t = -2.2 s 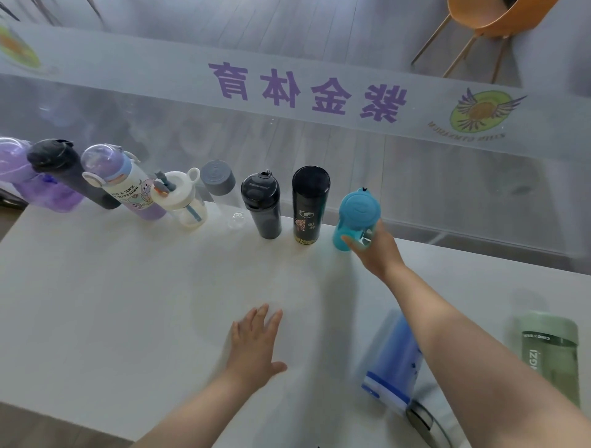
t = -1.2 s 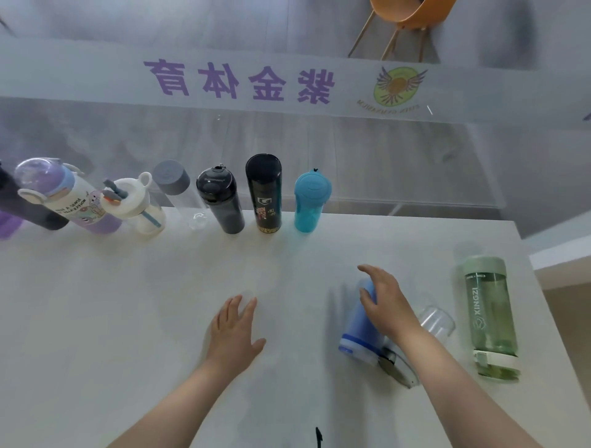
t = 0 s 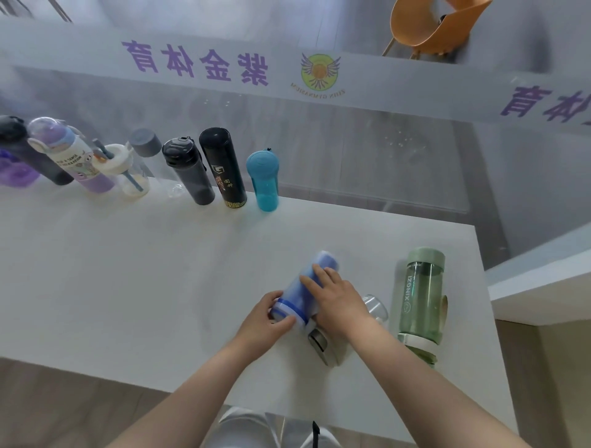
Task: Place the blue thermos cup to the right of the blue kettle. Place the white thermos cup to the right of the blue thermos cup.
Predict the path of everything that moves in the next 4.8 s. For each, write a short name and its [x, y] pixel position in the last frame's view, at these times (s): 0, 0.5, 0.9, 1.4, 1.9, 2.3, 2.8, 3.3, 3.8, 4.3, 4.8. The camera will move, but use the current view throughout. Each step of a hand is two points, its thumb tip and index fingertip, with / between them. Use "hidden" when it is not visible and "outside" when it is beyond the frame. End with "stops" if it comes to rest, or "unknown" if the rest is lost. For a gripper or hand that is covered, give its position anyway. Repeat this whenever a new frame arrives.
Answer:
blue thermos cup: [304, 292] [307, 289] [316, 283] [322, 257] [315, 210] [314, 184] stops
white cup with clear base: [345, 331] [345, 331] [345, 331] [345, 331] [345, 331] [345, 331] [345, 331] [345, 331] [345, 331] [333, 315] [328, 312]
left hand: [296, 318]/[285, 295] [304, 305]/[295, 267] [318, 297]/[326, 257] [281, 288]/[274, 247] [270, 307]/[261, 261] [271, 308]/[260, 261] [270, 309]/[261, 261] [269, 309]/[260, 262] [270, 308]/[261, 262] [294, 314]/[291, 290] [321, 331]/[307, 292]
right hand: [313, 309]/[303, 271] [306, 309]/[317, 269] [304, 302]/[313, 261] [310, 276]/[326, 243] [303, 226]/[320, 199] [304, 200]/[321, 180] [302, 197]/[319, 178] [301, 198]/[319, 179] [328, 242]/[337, 219] [366, 312]/[340, 285] [336, 324]/[339, 287]

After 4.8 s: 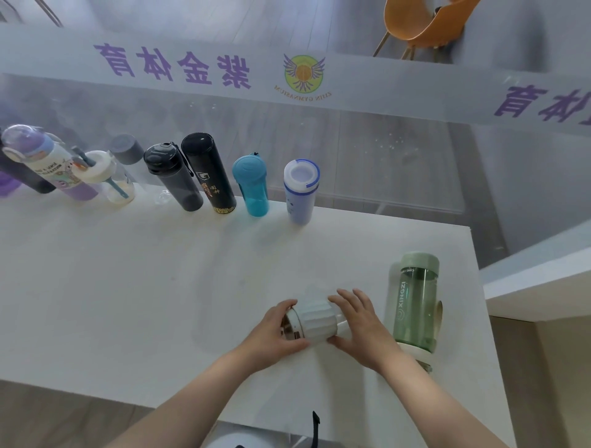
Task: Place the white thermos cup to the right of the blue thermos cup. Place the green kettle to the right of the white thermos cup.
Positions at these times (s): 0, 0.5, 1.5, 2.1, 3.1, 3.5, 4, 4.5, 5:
white cup with clear base: [319, 321] [322, 302] [350, 274] [356, 214] [353, 203] stops
left hand: [311, 343]/[298, 302] [334, 320]/[315, 272] [284, 318]/[281, 276] [281, 328]/[276, 278] [282, 327]/[277, 277] [314, 330]/[313, 294] [398, 367]/[389, 319] [408, 375]/[397, 318] [395, 329]/[397, 293]
right hand: [328, 335]/[330, 296] [324, 326]/[343, 289] [337, 287]/[357, 257] [338, 222]/[360, 206] [362, 242]/[380, 223] [426, 314]/[421, 291] [408, 345]/[432, 322] [415, 345]/[430, 324] [403, 348]/[429, 315]

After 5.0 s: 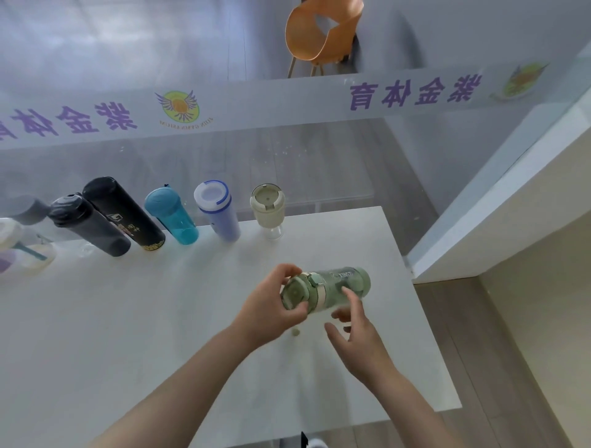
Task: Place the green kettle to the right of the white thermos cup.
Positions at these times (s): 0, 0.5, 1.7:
green translucent water bottle: [326, 288] [327, 290] [323, 207]
left hand: [306, 306]/[303, 275] [318, 296]/[336, 260] [245, 339]/[230, 288]
right hand: [325, 322]/[342, 287] [320, 315]/[335, 270] [304, 219]/[332, 201]

